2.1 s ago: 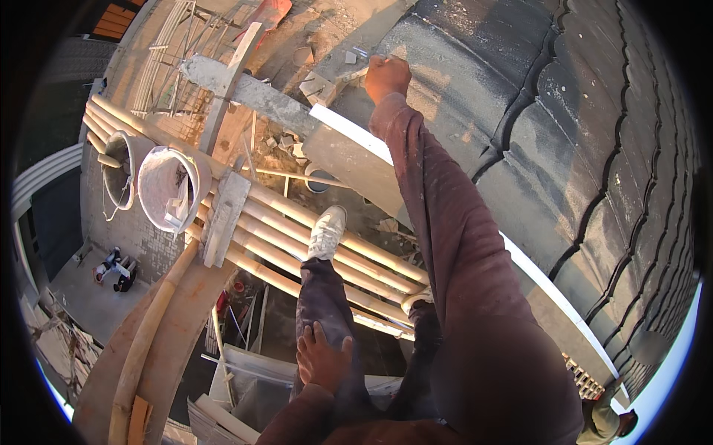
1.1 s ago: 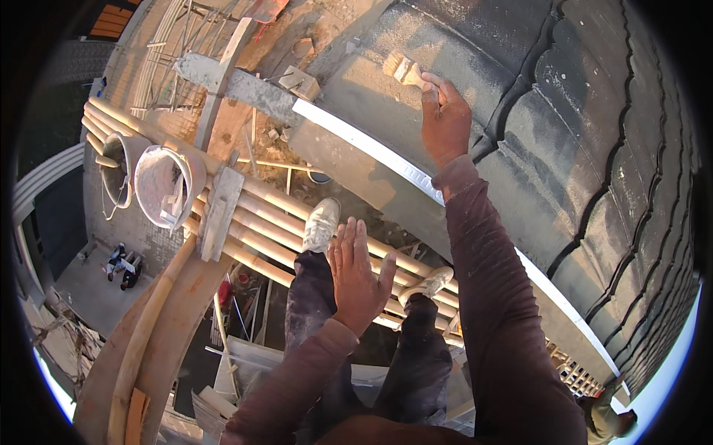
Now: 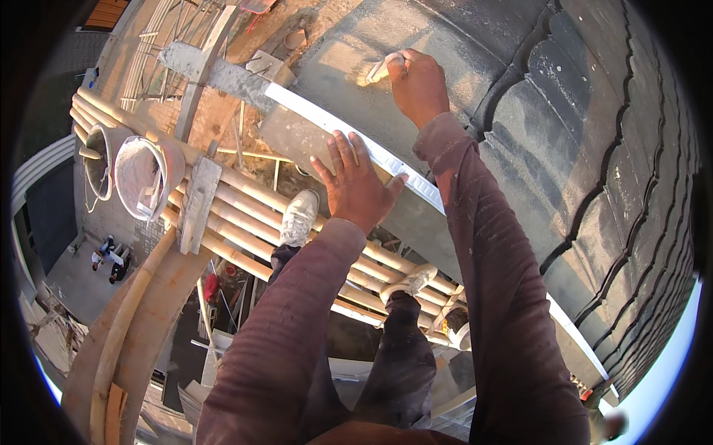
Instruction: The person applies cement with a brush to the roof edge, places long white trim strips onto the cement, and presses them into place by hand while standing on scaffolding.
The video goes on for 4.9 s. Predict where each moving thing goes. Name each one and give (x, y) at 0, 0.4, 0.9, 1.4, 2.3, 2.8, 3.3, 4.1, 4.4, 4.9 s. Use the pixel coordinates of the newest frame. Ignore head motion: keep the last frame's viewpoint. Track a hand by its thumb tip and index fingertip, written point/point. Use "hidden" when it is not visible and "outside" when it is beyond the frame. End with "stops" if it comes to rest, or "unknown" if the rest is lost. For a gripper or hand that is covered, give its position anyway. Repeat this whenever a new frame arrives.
paintbrush with wooden handle: (380, 71) (350, 75) (326, 58) (428, 143) (416, 113) (435, 117) (596, 308) (587, 310) (583, 308) (579, 300)
left hand: (404, 176)/(349, 135) (404, 177)/(352, 134) (385, 170)/(352, 132) (407, 180)/(352, 134) (393, 183)/(336, 135) (374, 175)/(321, 129) (346, 156)/(306, 117) (335, 144)/(303, 111) (336, 145)/(304, 111) unknown
right hand: (397, 62)/(401, 71) (353, 51)/(360, 56) (338, 46)/(341, 55) (416, 116)/(425, 116) (429, 115)/(426, 106) (437, 135)/(440, 133) (592, 315)/(592, 315) (586, 314)/(585, 313) (582, 313)/(582, 313) (582, 302)/(580, 304)

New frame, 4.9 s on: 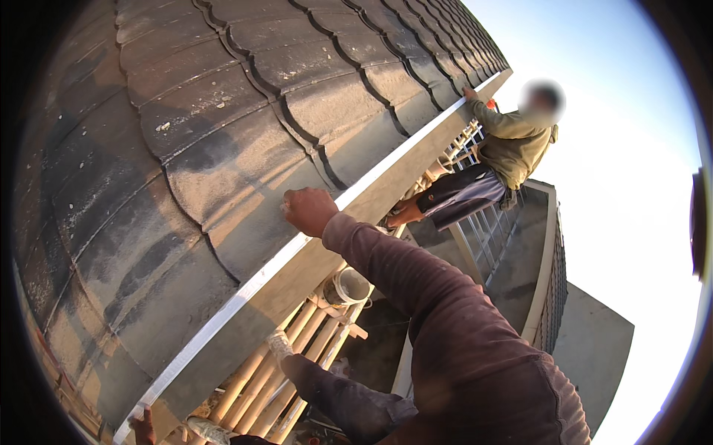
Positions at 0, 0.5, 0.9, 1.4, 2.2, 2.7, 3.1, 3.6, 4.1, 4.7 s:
paintbrush with wooden handle: (286, 207) (272, 208) (263, 216) (271, 207) (155, 300) (126, 337) (149, 274) (152, 279) (152, 278) (147, 287)
right hand: (289, 203)/(296, 201) (276, 204)/(283, 203) (273, 204)/(279, 202) (262, 221)/(270, 221) (151, 310)/(159, 305) (174, 358)/(153, 353) (189, 313)/(169, 305) (185, 311)/(170, 300) (187, 312)/(169, 301) (181, 323)/(166, 311)

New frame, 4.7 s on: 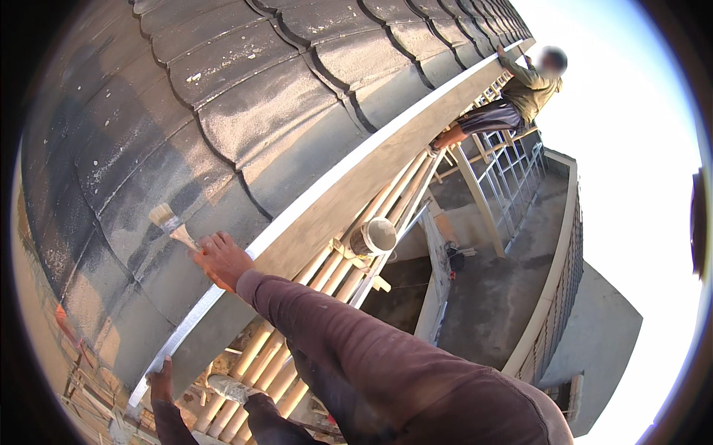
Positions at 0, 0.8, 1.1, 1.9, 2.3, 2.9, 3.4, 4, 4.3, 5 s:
left hand: (166, 358)/(158, 357) (165, 360)/(156, 369) (166, 359)/(157, 365) (164, 361)/(151, 372) (164, 361)/(148, 375) (163, 362)/(148, 373) (164, 362)/(150, 375) (166, 359)/(150, 375) (165, 360)/(152, 372) (174, 355)/(157, 373)

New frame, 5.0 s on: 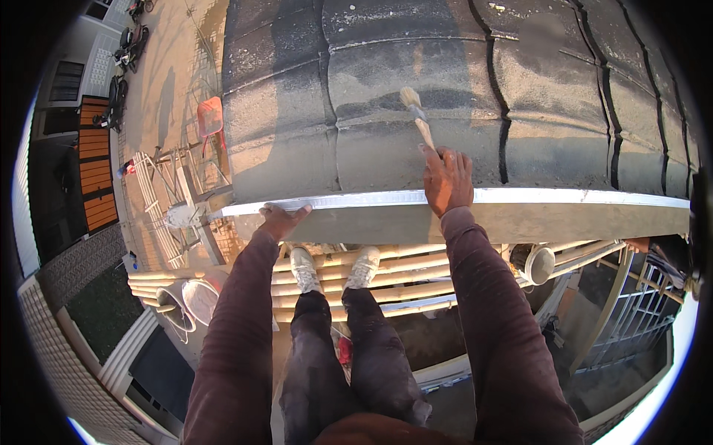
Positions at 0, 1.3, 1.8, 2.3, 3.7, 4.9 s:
paintbrush with wooden handle: (419, 117) (230, 150) (612, 168) (561, 168) (362, 145) (247, 145)
left hand: (309, 208)/(275, 207) (327, 212)/(288, 200) (308, 210)/(266, 206) (300, 210)/(265, 207) (325, 200)/(278, 200) (308, 199)/(285, 197)
right hand: (430, 168)/(425, 146) (245, 156)/(250, 150) (618, 157)/(622, 165) (573, 154)/(575, 159) (384, 164)/(386, 150) (256, 147)/(262, 140)

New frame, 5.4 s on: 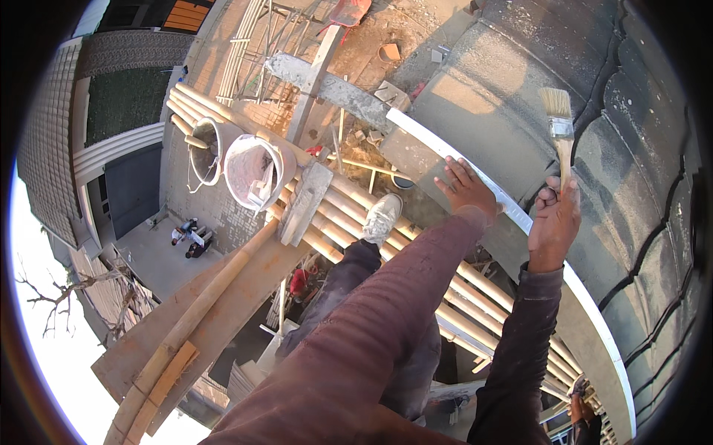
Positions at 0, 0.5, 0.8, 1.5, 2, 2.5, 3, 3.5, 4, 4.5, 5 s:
paintbrush with wooden handle: (561, 133) (437, 345) (432, 348) (492, 356) (524, 347) (418, 296) (419, 289) (439, 286) (483, 295) (490, 284) (497, 274)
left hand: (501, 208)/(458, 159) (474, 185)/(431, 149) (479, 176)/(451, 154) (477, 179)/(453, 155) (471, 185)/(432, 149) (489, 201)/(448, 164) (497, 206)/(460, 179) (490, 196)/(460, 171) (467, 153)/(445, 148) (435, 143)/(431, 127) (442, 175)/(448, 148)
right hand: (573, 185)/(561, 175) (431, 356)/(420, 356) (418, 361)/(406, 356) (480, 367)/(476, 365) (510, 360)/(507, 357) (418, 321)/(414, 325) (424, 308)/(421, 316) (446, 304)/(438, 304) (475, 311)/(462, 300) (453, 303)/(448, 295) (457, 296)/(451, 287)

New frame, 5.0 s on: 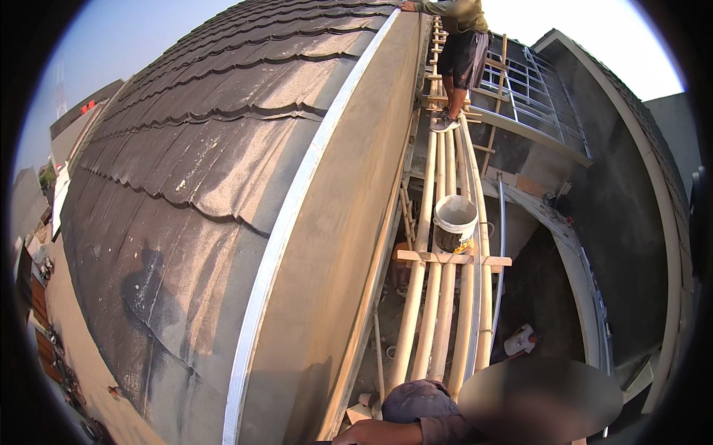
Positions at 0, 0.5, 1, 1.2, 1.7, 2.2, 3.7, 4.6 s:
paintbrush with wooden handle: (286, 440) (276, 434) (202, 420) (209, 406) (206, 399) (205, 387) (207, 373) (206, 375)
right hand: outside (303, 441)/(309, 433) (224, 423)/(224, 414) (229, 412)/(234, 401) (225, 407)/(232, 396) (225, 398)/(236, 386) (226, 385)/(235, 372) (223, 386)/(233, 374)

